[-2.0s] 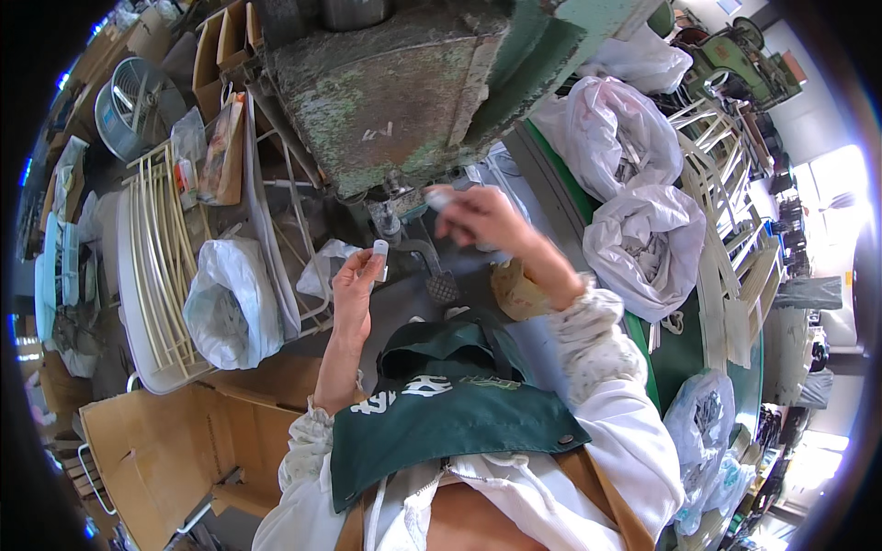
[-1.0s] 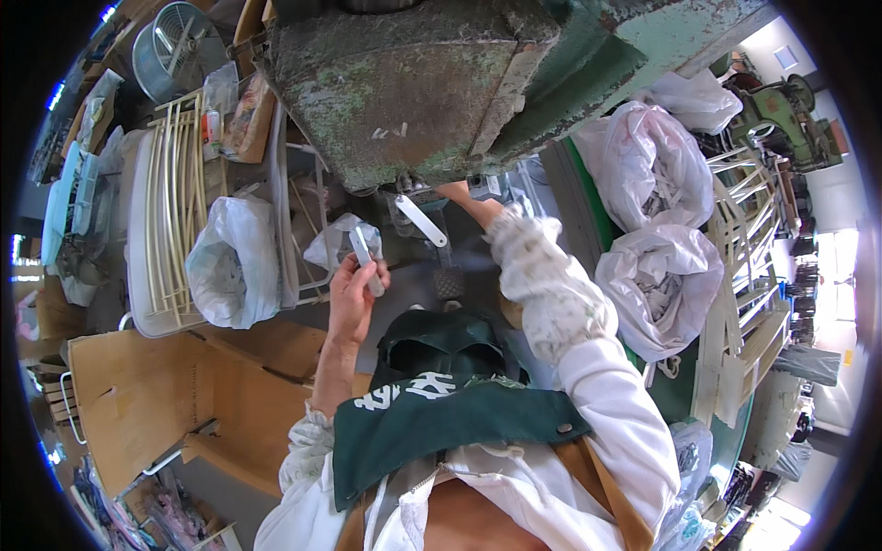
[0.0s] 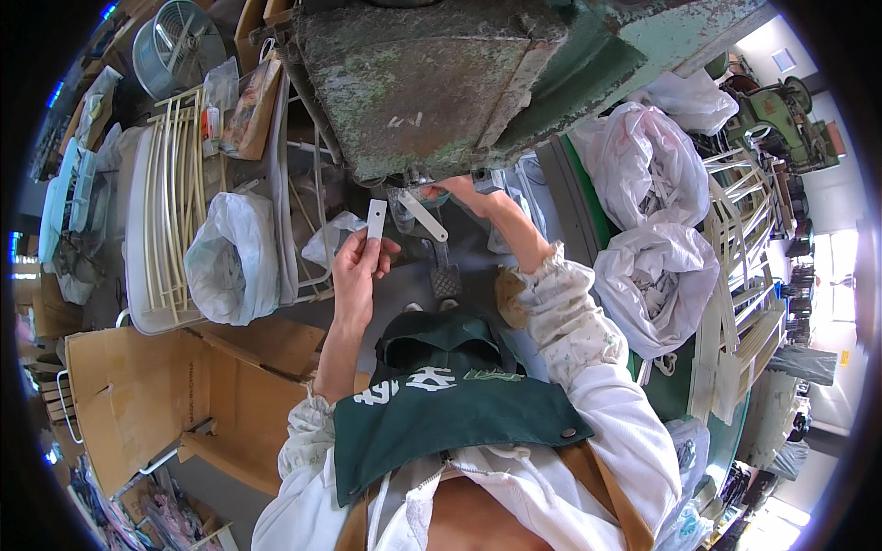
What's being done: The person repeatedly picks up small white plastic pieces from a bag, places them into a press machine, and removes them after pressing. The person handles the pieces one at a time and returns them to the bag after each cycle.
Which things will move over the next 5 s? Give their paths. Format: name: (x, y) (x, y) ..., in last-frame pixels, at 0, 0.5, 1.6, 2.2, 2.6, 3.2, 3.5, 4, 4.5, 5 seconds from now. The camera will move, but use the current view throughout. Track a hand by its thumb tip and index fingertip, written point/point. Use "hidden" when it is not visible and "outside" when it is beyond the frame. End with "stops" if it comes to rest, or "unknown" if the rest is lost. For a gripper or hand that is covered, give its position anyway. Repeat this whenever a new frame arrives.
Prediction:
white plastic strip: (423, 216) (432, 218) (467, 184) hidden hidden hidden hidden hidden hidden hidden
white plastic strip: (375, 227) (400, 205) (439, 181) hidden hidden hidden hidden hidden hidden hidden
bunch of white plastic strips: hidden hidden hidden hidden hidden (668, 298) (666, 302) (528, 294) (483, 311) hidden
white plastic strip: hidden hidden hidden hidden hidden hidden hidden (520, 284) (428, 298) (423, 213)
left hand: (376, 238)/(385, 231) (397, 209)/(408, 207) (352, 220)/(380, 222) (517, 268)/(522, 273) (602, 301)/(604, 302) (584, 284)/(585, 285) (588, 294)/(589, 294) (510, 270)/(510, 269) (417, 291)/(424, 294) (413, 196)/(417, 205)
right hand: (422, 183)/(422, 180) (424, 220)/(435, 229) (479, 198)/(466, 213) (660, 319)/(666, 305) (641, 322)/(648, 297) (666, 291)/(668, 291) (675, 290)/(671, 290) (519, 278)/(510, 277) (474, 295)/(471, 293) (452, 190)/(454, 172)

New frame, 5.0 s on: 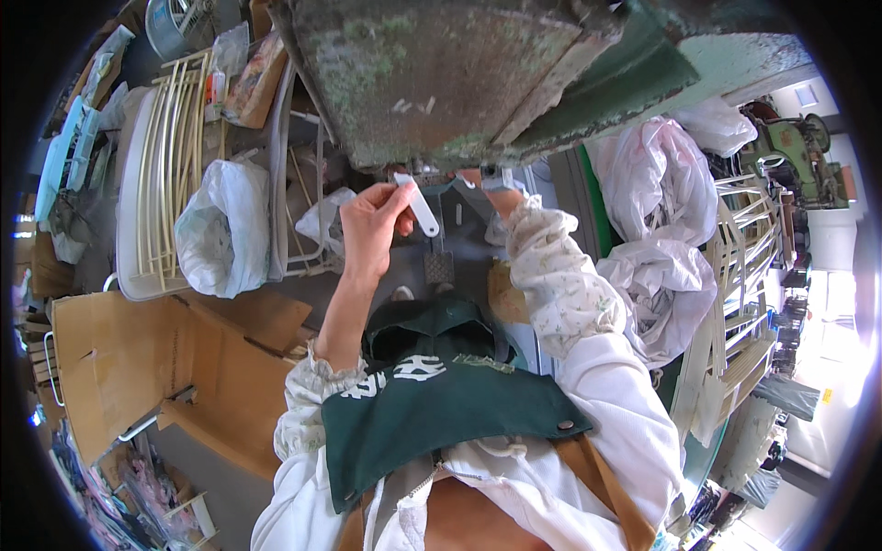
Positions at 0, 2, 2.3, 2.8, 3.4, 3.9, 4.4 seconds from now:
bunch of white plastic strips: hidden hidden hidden hidden (493, 199) (417, 249) (458, 212)
bunch of white plastic strips: hidden hidden hidden hidden (200, 240) (378, 269) (337, 252)
left hand: (408, 187)/(412, 195) (202, 257)/(202, 259) (235, 242)/(224, 243) (240, 241)/(229, 246) (177, 234)/(186, 232) (394, 273)/(391, 279) (368, 239)/(376, 246)
right hand: (450, 180)/(453, 163) (464, 195)/(462, 189) (444, 190)/(437, 185) (488, 204)/(491, 211) (468, 199)/(467, 196) (388, 263)/(395, 250) (424, 219)/(427, 211)

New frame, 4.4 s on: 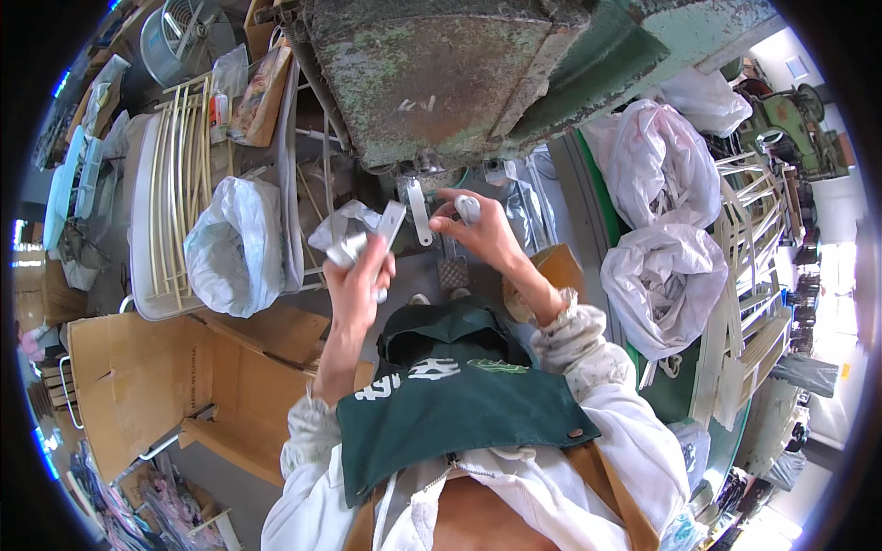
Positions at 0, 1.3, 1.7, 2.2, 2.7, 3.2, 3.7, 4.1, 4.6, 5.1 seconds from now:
bunch of white plastic strips: (467, 209) (492, 202) (474, 211) (452, 223) (440, 204) (459, 188) (477, 174) (478, 179) (479, 185) (480, 191)
white plastic strip: (419, 212) (461, 188) hidden hidden hidden hidden hidden hidden hidden hidden
bunch of white plastic strips: (353, 256) (360, 227) (384, 325) (378, 285) (384, 238) (375, 204) (389, 205) (380, 245) (377, 247) (376, 225)
white plastic strip: (390, 226) (423, 189) hidden hidden hidden hidden hidden hidden hidden hidden
left hand: (382, 241)/(390, 248) (381, 213)/(387, 223) (398, 317)/(400, 320) (388, 277)/(401, 280) (387, 223)/(400, 225) (399, 192)/(396, 210) (419, 196)/(409, 202) (386, 233)/(392, 216) (382, 231)/(396, 233) (387, 214)/(399, 225)
right hand: (435, 219)/(437, 211) (465, 206)/(460, 212) (636, 168)/(640, 171) (439, 214)/(429, 196) (426, 184)/(428, 206) (429, 192)/(435, 193) (466, 175)/(477, 169) (418, 178)/(414, 165) (435, 171)/(436, 160) (447, 160)/(445, 159)

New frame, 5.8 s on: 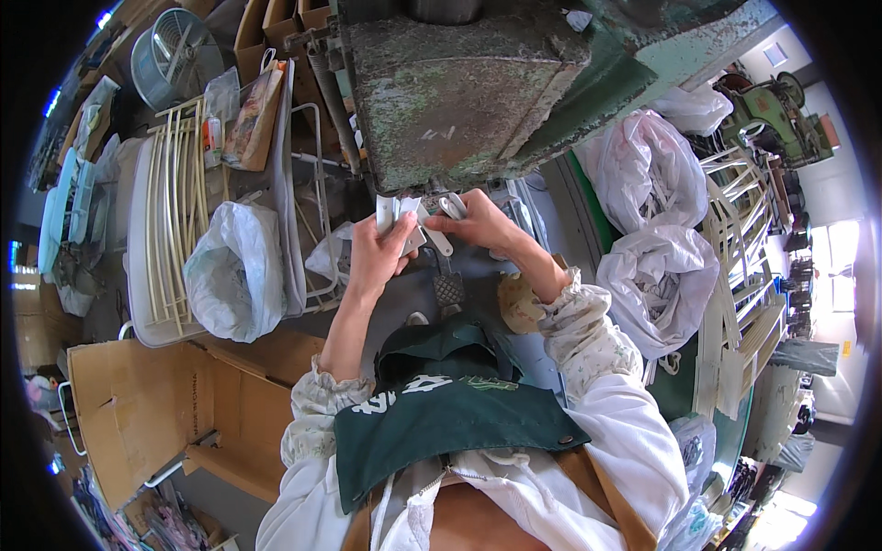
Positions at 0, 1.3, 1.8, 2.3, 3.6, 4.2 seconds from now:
bunch of white plastic strips: (452, 207) (610, 208) (442, 226) (441, 222) hidden hidden
bunch of white plastic strips: (391, 223) (363, 285) (389, 267) (380, 216) (370, 212) (362, 215)
left hand: (413, 213)/(414, 228) (358, 258)/(384, 272) (389, 243)/(404, 237) (413, 206)/(411, 219) (409, 205)/(413, 209) (397, 201)/(388, 189)
right hand: (426, 222)/(436, 221) (617, 175)/(607, 184) (432, 216)/(435, 210) (424, 206)/(427, 212) (428, 192)/(417, 172) (431, 185)/(428, 171)

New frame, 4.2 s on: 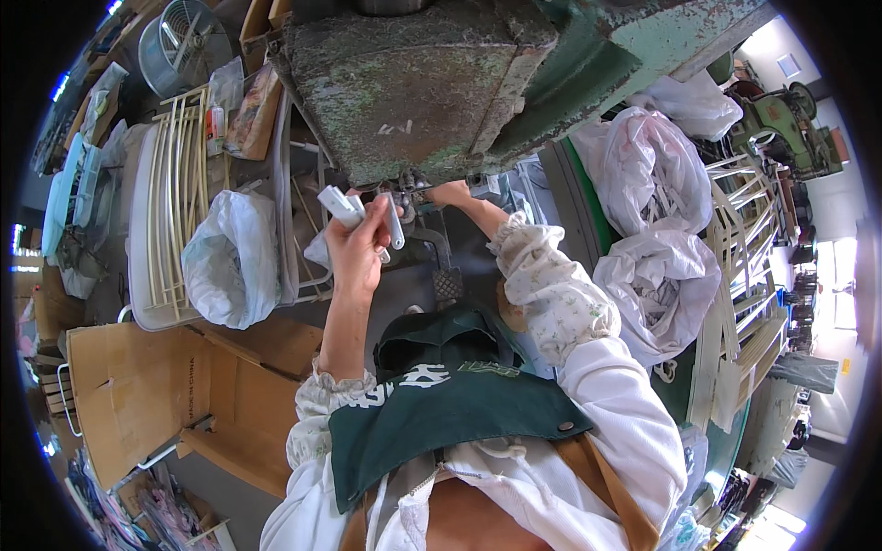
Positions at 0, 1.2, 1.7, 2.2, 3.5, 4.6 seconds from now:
bunch of white plastic strips: hidden hidden (451, 190) (438, 232) (445, 224) (551, 195)
bunch of white plastic strips: (347, 214) (367, 245) (358, 263) (395, 268) (354, 243) (365, 259)
white plastic strip: (393, 220) (401, 228) (401, 223) (401, 223) (415, 222) hidden
left hand: (381, 200)/(374, 187) (401, 236)/(405, 240) (385, 254)/(384, 246) (422, 276)/(420, 280) (378, 227)/(384, 232) (367, 256)/(379, 248)
right hand: (424, 183)/(422, 169) (412, 196)/(416, 186) (415, 201)/(420, 199) (410, 258)/(408, 255) (419, 237)/(423, 248) (540, 198)/(537, 187)

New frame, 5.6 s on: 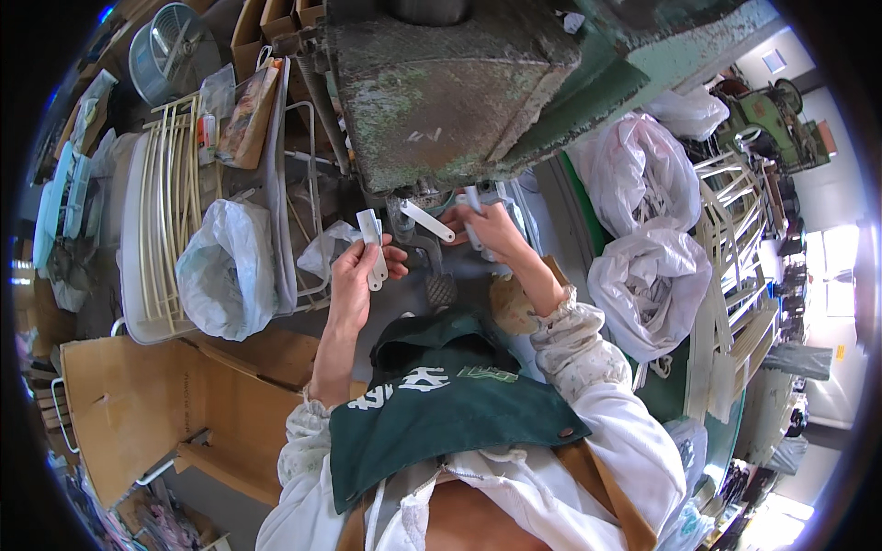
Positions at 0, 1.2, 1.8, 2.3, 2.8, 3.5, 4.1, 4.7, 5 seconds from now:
bunch of white plastic strips: (471, 215) hidden (434, 205) (445, 223) (456, 206) (429, 227) (467, 228) hidden hidden
bunch of white plastic strips: (372, 248) (365, 248) (367, 221) (362, 238) (360, 221) (371, 240) (368, 222) (385, 242) (385, 232)
white plastic strip: hidden (382, 238) (396, 213) (397, 219) (397, 209) hidden hidden hidden hidden
left hand: (372, 242)/(388, 236) (385, 241)/(387, 246) (397, 222)/(396, 226) (393, 230)/(395, 234) (389, 224)/(392, 232) (388, 229)/(389, 229) (396, 210)/(395, 220) (385, 240)/(396, 221) (387, 239)/(398, 229)
right hand: (459, 206)/(454, 215) (406, 201)/(410, 205) (416, 223)/(424, 238) (426, 236)/(430, 246) (437, 223)/(438, 240) (433, 206)/(419, 219) (452, 192)/(438, 198) (432, 179)/(427, 168) (436, 189)/(434, 177)

